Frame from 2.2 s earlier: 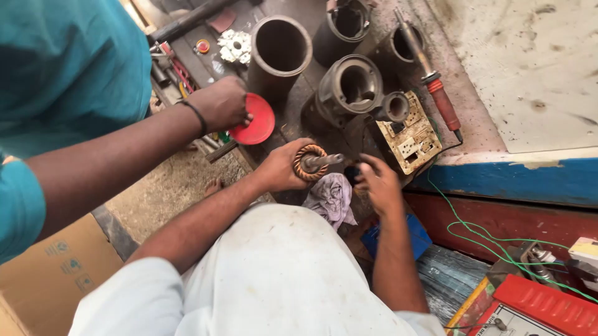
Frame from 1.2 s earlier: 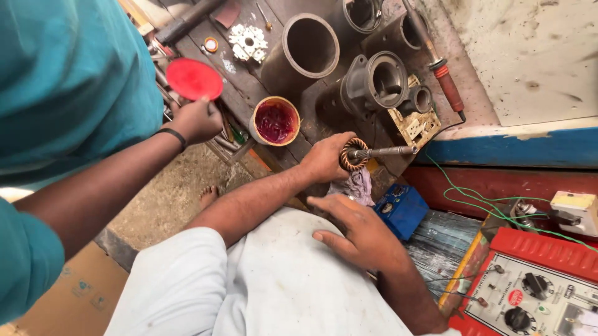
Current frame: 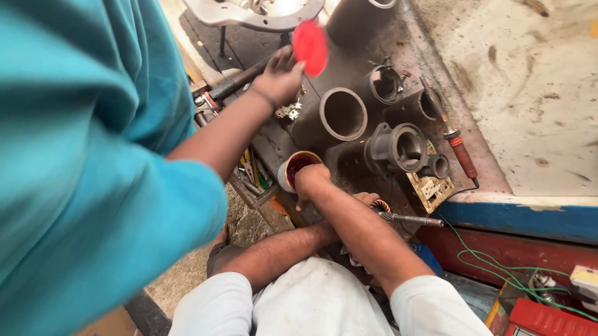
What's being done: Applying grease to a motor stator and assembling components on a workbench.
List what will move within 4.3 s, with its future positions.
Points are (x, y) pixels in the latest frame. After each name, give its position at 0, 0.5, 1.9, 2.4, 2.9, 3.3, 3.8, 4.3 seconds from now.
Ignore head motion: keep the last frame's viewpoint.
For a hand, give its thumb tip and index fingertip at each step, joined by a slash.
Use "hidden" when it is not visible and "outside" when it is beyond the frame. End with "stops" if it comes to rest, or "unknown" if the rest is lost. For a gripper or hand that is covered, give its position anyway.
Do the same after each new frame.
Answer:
motor armature with copper windings and steel shaft: (380, 210) (367, 193) (388, 203) (396, 209) (401, 212) stops
left hand: (303, 83)/(295, 67) (363, 211)/(367, 173) (400, 213)/(394, 170) (410, 205)/(419, 191) (417, 205)/(422, 195) (422, 205)/(419, 197) (423, 210)/(418, 196) (428, 212)/(422, 197)
right hand: (301, 211)/(311, 190) (403, 269)/(403, 241) (370, 213)/(394, 195) (363, 212)/(383, 195) (367, 214)/(381, 198) (369, 216)/(385, 199) (371, 219)/(385, 199) (372, 220)/(387, 200)

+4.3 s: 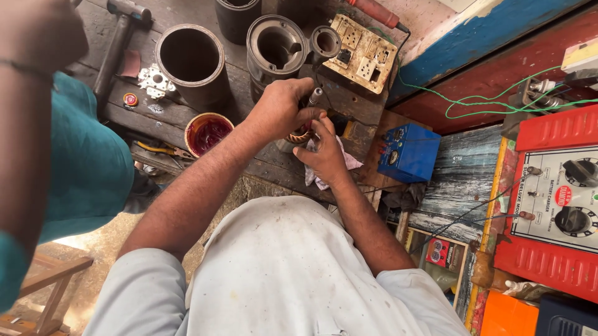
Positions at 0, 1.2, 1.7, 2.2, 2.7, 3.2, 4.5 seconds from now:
motor armature with copper windings and steel shaft: (299, 131) (304, 132) (310, 131) (316, 133) (317, 131) (314, 128) (319, 128)
left hand: (322, 112)/(310, 101) (329, 112)/(318, 95) (335, 108)/(328, 98) (338, 116)/(325, 99) (340, 110)/(328, 101) (335, 106)/(330, 97) (348, 105)/(342, 94)
right hand: (295, 150)/(304, 119) (298, 154)/(312, 114) (301, 155)/(319, 115) (308, 154)/(324, 117) (315, 150)/(333, 121) (318, 143)/(327, 112) (314, 150)/(347, 107)

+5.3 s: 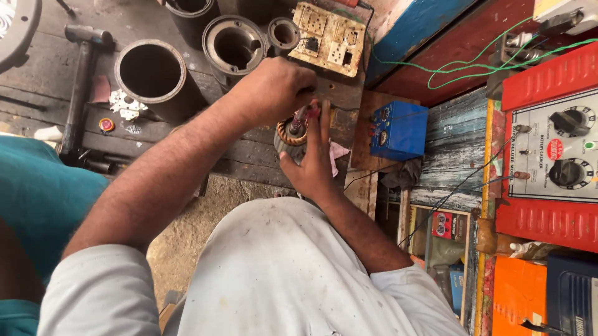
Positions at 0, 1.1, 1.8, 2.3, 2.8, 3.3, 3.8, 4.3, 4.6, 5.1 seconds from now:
motor armature with copper windings and steel shaft: (294, 129) (277, 121) (273, 100) (275, 97) (264, 101) stops
round metal end plate with bushing: hidden hidden hidden hidden hidden hidden hidden (237, 86) (244, 146) (237, 168)
left hand: (313, 99)/(309, 89) (281, 86)/(278, 75) (271, 31)/(271, 26) (278, 20)/(272, 20) outside (104, 100)/(130, 70) (161, 74)/(135, 34) (210, 67)/(214, 58) (213, 119)/(243, 121) (195, 141)/(240, 127)
right hand: (284, 153)/(315, 105) (332, 134)/(324, 96) (351, 144)/(351, 110) (347, 137)/(345, 102) (340, 118)/(334, 84) (334, 107)/(321, 73) (344, 121)/(333, 86) (348, 128)/(331, 88) (309, 163)/(305, 103) (284, 197)/(250, 159)

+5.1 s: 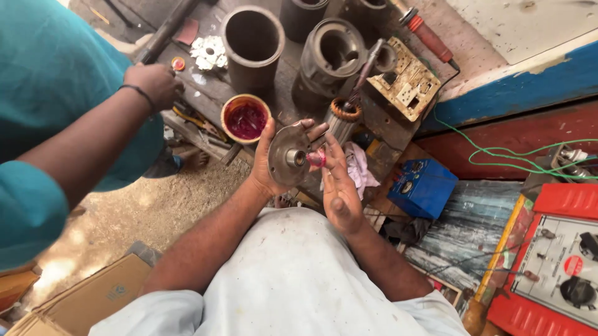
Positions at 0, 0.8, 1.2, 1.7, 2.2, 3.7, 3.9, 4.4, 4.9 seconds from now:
round metal end plate with bushing: (291, 157) (275, 162) (283, 164) (325, 155) (336, 173) (308, 154) (337, 170) (360, 186) (366, 195)
left hand: (265, 117)/(310, 122) (261, 127)/(299, 123) (284, 130)/(314, 128) (307, 138)/(318, 139) (312, 159)/(335, 164) (291, 149)/(302, 158) (303, 154)/(315, 148) (329, 181)/(340, 175) (334, 199)/(356, 196)
right hand: (340, 200)/(314, 153) (309, 213)/(298, 172) (284, 207)/(292, 171) (377, 171)/(333, 138) (327, 199)/(358, 165) (322, 220)/(318, 161) (347, 229)/(351, 160) (440, 201)/(366, 137) (425, 157)/(383, 142)

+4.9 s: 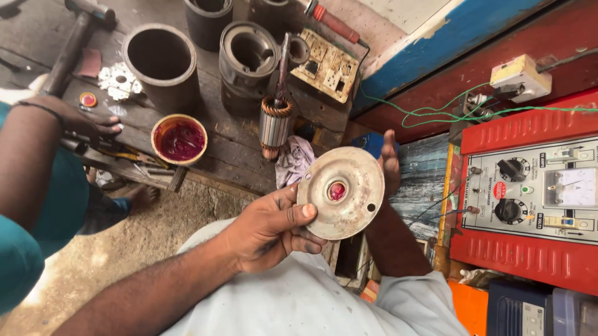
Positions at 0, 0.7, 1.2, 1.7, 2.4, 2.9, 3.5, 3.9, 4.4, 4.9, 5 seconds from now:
round metal end plate with bushing: (339, 192) (312, 158) (310, 155) (298, 153) (310, 158) (302, 175) (297, 172) (299, 171) (303, 172) (327, 142) (342, 144)
left hand: (310, 205)/(330, 194) (298, 185)/(299, 166) (294, 184)/(296, 164) (284, 174)/(286, 158) (282, 182)/(290, 165) (273, 193)/(284, 180) (272, 190)/(283, 179) (273, 192)/(282, 178) (277, 196)/(289, 180) (307, 160)/(309, 151) (320, 166)/(324, 153)
right hand: (384, 139)/(343, 135) (337, 235)/(327, 170) (319, 218)/(309, 160) (310, 207)/(306, 156) (366, 188)/(317, 155) (370, 210)/(332, 159) (357, 207)/(319, 160) (355, 202)/(321, 169) (334, 205)/(316, 175) (333, 166)/(367, 117) (346, 165)/(374, 118)

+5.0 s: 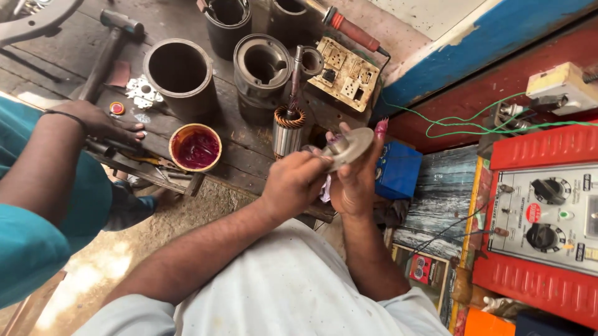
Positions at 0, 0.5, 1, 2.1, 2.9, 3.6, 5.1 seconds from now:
motor armature with copper windings and steel shaft: (290, 118) (290, 118) (299, 118) (319, 158) (305, 167) (311, 154) (313, 161)
round metal end plate with bushing: (346, 149) (406, 151) (408, 145) (380, 142) (310, 165) (317, 151) (317, 159)
left hand: (323, 171)/(327, 158) (316, 144)/(277, 120) (315, 128)/(286, 113) (325, 177)/(314, 140) (311, 187)/(315, 151) (321, 171)/(318, 137) (323, 179)/(326, 147)
right hand: (348, 171)/(382, 124) (416, 163)/(427, 135) (422, 157)/(421, 125) (371, 181)/(411, 95) (317, 200)/(311, 131) (311, 182)/(326, 120) (309, 185)/(326, 124)

